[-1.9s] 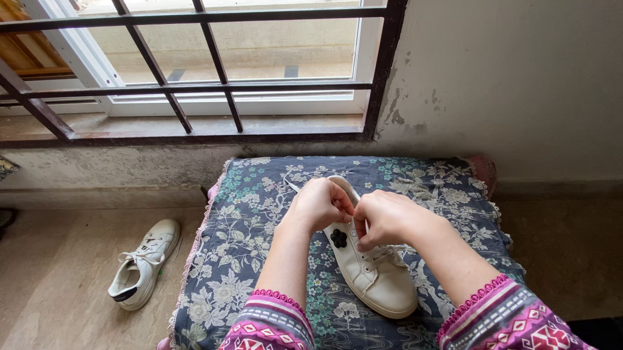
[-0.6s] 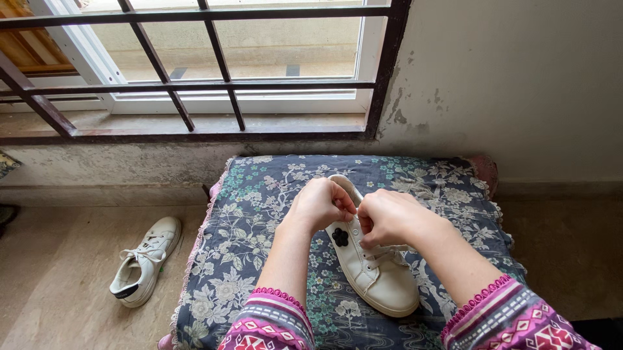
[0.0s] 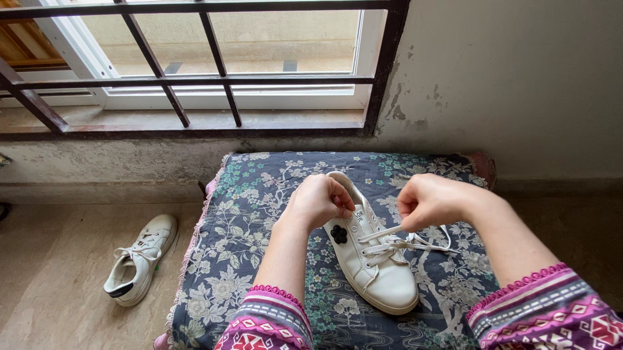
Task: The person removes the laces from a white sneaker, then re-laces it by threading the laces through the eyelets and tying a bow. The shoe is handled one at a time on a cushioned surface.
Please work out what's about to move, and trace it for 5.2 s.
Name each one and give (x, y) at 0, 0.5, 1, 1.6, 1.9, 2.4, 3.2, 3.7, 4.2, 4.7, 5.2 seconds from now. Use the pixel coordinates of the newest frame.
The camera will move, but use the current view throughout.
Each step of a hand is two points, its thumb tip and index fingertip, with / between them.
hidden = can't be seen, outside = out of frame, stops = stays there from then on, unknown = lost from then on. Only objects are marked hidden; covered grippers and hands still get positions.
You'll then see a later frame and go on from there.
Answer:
white shoelace: (401, 241) (406, 239) (378, 253) (406, 236) (407, 236) (399, 244) (407, 235) (398, 220) (312, 191) (349, 252) (362, 251)
left hand: (348, 220)/(352, 208) (350, 218)/(351, 209) (348, 217)/(344, 210) (348, 217)/(345, 212) (347, 217)/(345, 211) (349, 217)/(344, 211) (363, 212)/(356, 197) (376, 205)/(370, 215) (275, 147)/(279, 159) (338, 217)/(341, 207) (356, 238)/(347, 226)
right hand: (409, 229)/(418, 226) (395, 217)/(403, 206) (368, 246)/(374, 238) (431, 219)/(443, 214) (445, 220)/(453, 215) (406, 240)/(409, 224) (403, 211)/(403, 199) (407, 200)/(412, 188) (371, 243)/(366, 236) (370, 237)/(351, 234) (374, 254)/(371, 251)

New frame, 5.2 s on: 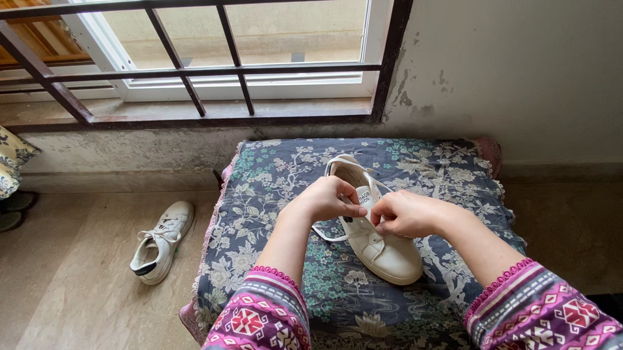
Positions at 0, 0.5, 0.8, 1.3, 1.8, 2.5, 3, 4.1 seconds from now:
white shoelace: (370, 230) (387, 222) (387, 211) (371, 231) (393, 219) (378, 237) (394, 222) (381, 238)
left hand: (364, 217)/(356, 208) (358, 223)/(354, 215) (361, 220)/(357, 215) (359, 222)/(356, 215) (360, 221)/(356, 214) (361, 221)/(355, 214) (364, 220)/(357, 213) (331, 189)/(342, 183)
right hand: (381, 232)/(378, 231) (404, 221)/(403, 224) (407, 202)/(402, 201) (382, 229)/(368, 227) (420, 207)/(427, 210) (382, 231)/(375, 230) (419, 216)/(432, 218) (385, 232)/(382, 224)

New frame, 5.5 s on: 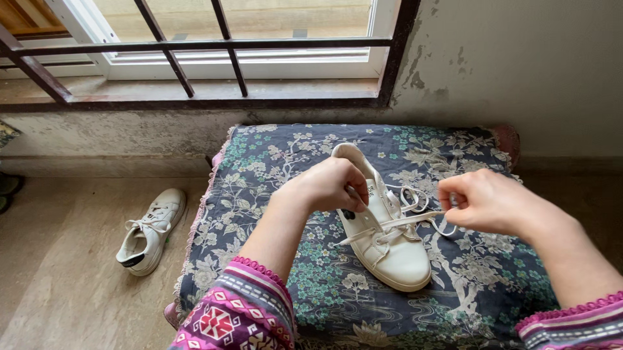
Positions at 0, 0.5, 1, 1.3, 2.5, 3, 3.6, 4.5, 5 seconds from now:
white sneaker with black flower: (381, 225) (381, 226) (382, 224) (380, 223) (382, 224) (382, 226) (381, 226) (374, 228) (378, 242)
white shoelace: (407, 218) (378, 238) (409, 214) (422, 209) (404, 223) (410, 219) (402, 220) (430, 189) (433, 233)
left hand: (361, 212)/(364, 201) (364, 214)/(363, 206) (370, 216)/(363, 207) (372, 212)/(360, 203) (378, 223)/(377, 220) (395, 214)/(388, 211) (374, 210)/(369, 205) (375, 206)/(376, 204) (391, 232)/(376, 208)
right hand: (450, 214)/(455, 211) (388, 226)/(374, 219) (433, 209)/(433, 206) (475, 205)/(475, 203) (404, 202)/(395, 156) (409, 202)/(386, 167) (392, 217)/(387, 198) (382, 223)/(372, 216) (419, 179)/(410, 168)

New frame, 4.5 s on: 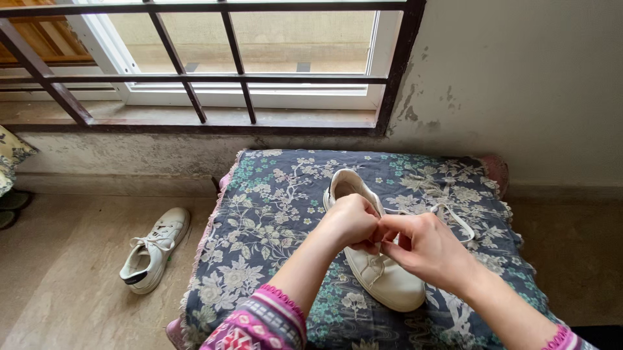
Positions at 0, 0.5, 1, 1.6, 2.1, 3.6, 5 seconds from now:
white sneaker with black flower: (376, 253) (380, 266) (374, 256) (382, 252) (386, 252) (381, 256) (378, 251)
white shoelace: (428, 216) (432, 258) (396, 253) (406, 251) (409, 247) (383, 246) (388, 251)
left hand: (377, 231)/(378, 229) (393, 256)/(378, 233) (392, 234)/(386, 217) (377, 215)/(376, 223) (386, 241)/(380, 223) (373, 200)/(377, 203) (376, 267)/(348, 235)
right hand: (385, 248)/(375, 241) (418, 206)/(410, 196) (390, 242)/(382, 231) (387, 239)/(372, 235) (412, 237)/(393, 224) (413, 228)/(398, 213) (403, 241)/(404, 234)

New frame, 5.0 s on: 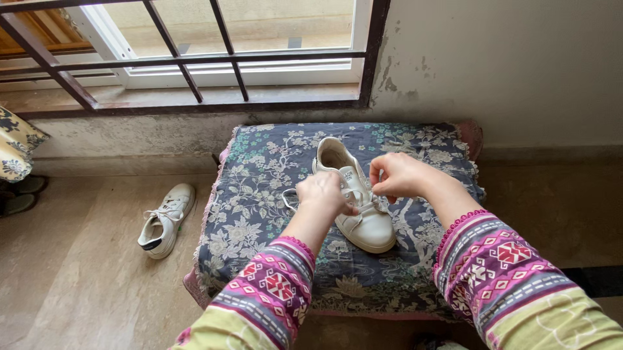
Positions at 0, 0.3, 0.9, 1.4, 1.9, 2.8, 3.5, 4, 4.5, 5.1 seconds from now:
white sneaker with black flower: (355, 201) (354, 203) (358, 205) (357, 204) (356, 203) (356, 203) (359, 201) (358, 199) (357, 198) (360, 189)
white shoelace: (365, 202) (379, 194) (363, 162) (363, 198) (362, 208) (370, 209) (380, 200) (379, 203) (375, 206) (387, 192)
left hand: (355, 215)/(332, 191) (350, 204)/(335, 190) (344, 156)/(343, 153) (330, 167)/(328, 155) (342, 193)/(347, 175) (340, 194)/(332, 179) (341, 193)/(331, 177) (342, 192)/(332, 175) (344, 190)/(331, 175) (338, 174)/(333, 166)
right hand: (376, 192)/(378, 187) (370, 160)/(372, 158) (365, 136)/(376, 96) (379, 201)/(371, 188) (371, 218)/(368, 208) (385, 221)/(382, 210) (400, 204)/(413, 200) (376, 199)/(385, 189) (368, 213)/(378, 203) (410, 185)/(416, 189)

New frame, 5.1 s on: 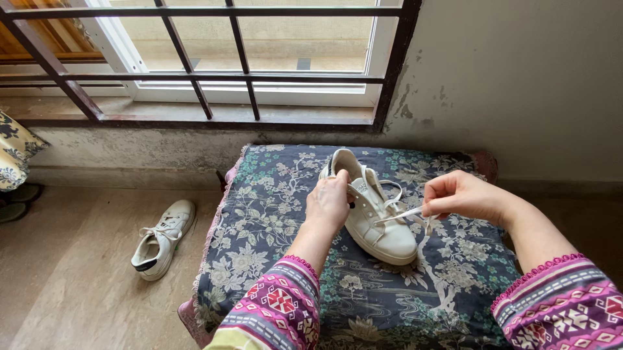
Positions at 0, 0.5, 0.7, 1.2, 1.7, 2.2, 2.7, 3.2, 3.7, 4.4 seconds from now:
white shoelace: (401, 216) (396, 217) (381, 209) (399, 216) (404, 217) (380, 217) (408, 213) (385, 226) (420, 212) (408, 224)
left hand: (349, 195)/(343, 185) (356, 206)/(345, 185) (356, 203)/(344, 185) (355, 202)/(343, 188) (354, 200)/(340, 189) (354, 198)/(339, 188) (354, 198)/(339, 188) (354, 197)/(340, 188) (355, 198)/(341, 187) (379, 182)/(356, 188)
right hand: (426, 209)/(432, 214) (393, 215)/(397, 197) (367, 233)/(380, 217) (393, 217)/(406, 213) (418, 214)/(426, 205) (381, 227)/(385, 221) (441, 205)/(452, 209) (381, 234)/(390, 220) (410, 206)/(423, 202) (392, 217)/(397, 212)

